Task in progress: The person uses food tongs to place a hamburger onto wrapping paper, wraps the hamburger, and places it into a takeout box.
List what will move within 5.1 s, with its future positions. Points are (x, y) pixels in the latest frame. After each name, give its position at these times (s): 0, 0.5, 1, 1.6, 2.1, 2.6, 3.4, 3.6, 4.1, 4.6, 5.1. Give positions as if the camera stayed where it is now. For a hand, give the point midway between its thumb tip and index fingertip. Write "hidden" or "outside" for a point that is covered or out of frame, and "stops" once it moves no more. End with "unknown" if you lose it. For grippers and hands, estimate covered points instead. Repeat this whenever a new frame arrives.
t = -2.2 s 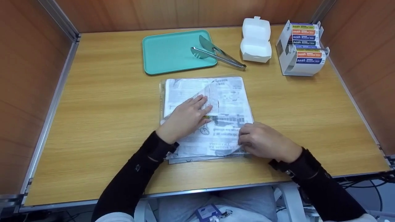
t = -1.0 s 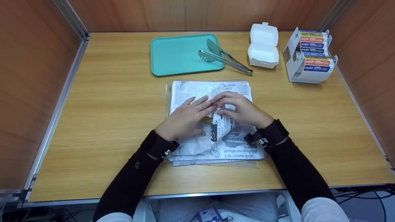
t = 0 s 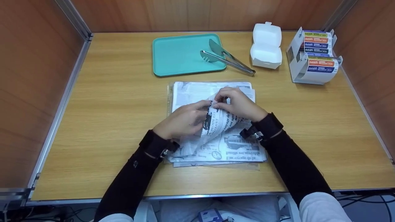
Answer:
newsprint-patterned wrapping paper around hamburger: (213, 121) (211, 121) (211, 120) (209, 120) (211, 117) (212, 115) (208, 119) (205, 118) (204, 118) (205, 113) (206, 105)
left hand: (204, 120) (201, 114) (201, 115) (196, 115) (217, 122) (212, 114) (196, 126) (184, 136) (181, 136) (170, 135) (166, 126)
right hand: (211, 105) (210, 106) (210, 103) (204, 101) (203, 100) (211, 111) (208, 118) (207, 118) (208, 120) (208, 115) (209, 107)

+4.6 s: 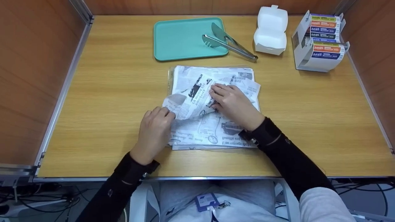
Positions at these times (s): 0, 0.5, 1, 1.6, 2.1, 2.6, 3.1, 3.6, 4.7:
newsprint-patterned wrapping paper around hamburger: (204, 97) (205, 90) (205, 90) (204, 89) (208, 89) (211, 89) stops
left hand: (169, 118) (165, 109) (153, 113) (163, 100) (209, 86) (206, 90) (214, 86) stops
right hand: (208, 100) (208, 92) (209, 91) (208, 91) (209, 89) (251, 73) (252, 75) (248, 76) (242, 61)

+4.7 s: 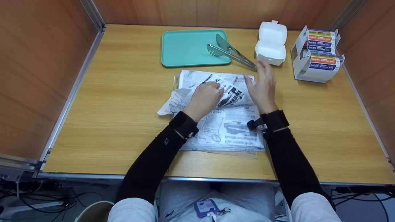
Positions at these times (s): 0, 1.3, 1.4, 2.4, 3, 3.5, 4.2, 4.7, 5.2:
newsprint-patterned wrapping paper around hamburger: (216, 94) (215, 95) (215, 94) (203, 95) stops
left hand: (219, 93) (220, 94) (220, 93) (218, 91) (210, 93) (213, 93) (211, 93) (207, 92) (208, 94)
right hand: (245, 68) (254, 84) (253, 83) (216, 84) (211, 84) (215, 82) (207, 85) (203, 93) (206, 100)

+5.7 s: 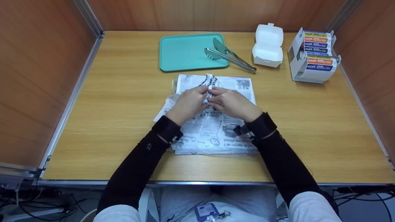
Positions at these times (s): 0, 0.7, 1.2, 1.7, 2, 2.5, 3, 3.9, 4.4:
newsprint-patterned wrapping paper around hamburger: (199, 97) (199, 97) (195, 96) (194, 97) (193, 97) (192, 97) (191, 97) (190, 97) (188, 96)
left hand: (206, 99) (202, 102) (167, 101) (162, 116) (158, 110) (159, 116) unknown
right hand: (206, 102) (203, 101) (202, 102) (201, 103) (200, 101) (198, 105) (198, 101) (202, 94) (196, 96)

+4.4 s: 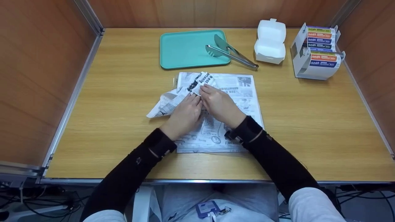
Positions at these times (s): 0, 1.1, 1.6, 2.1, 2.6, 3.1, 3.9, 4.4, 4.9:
left hand: (200, 107) (162, 103) (161, 94) (164, 88) (194, 109) (200, 119) (197, 98) (180, 97) (163, 97)

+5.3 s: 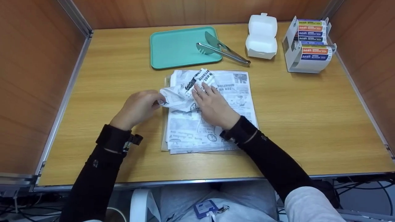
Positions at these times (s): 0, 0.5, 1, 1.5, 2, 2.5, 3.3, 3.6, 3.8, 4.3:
newsprint-patterned wrapping paper around hamburger: (187, 93) (190, 93) (197, 93) (201, 92) (204, 95) (208, 96) (209, 95) stops
left hand: (162, 104) (171, 93) (199, 84) (204, 81) (205, 82) (209, 82) (204, 89) (204, 89) (206, 89) (211, 88)
right hand: (193, 99) (193, 98) (196, 100) (199, 103) (207, 96) (211, 88) (210, 81) stops

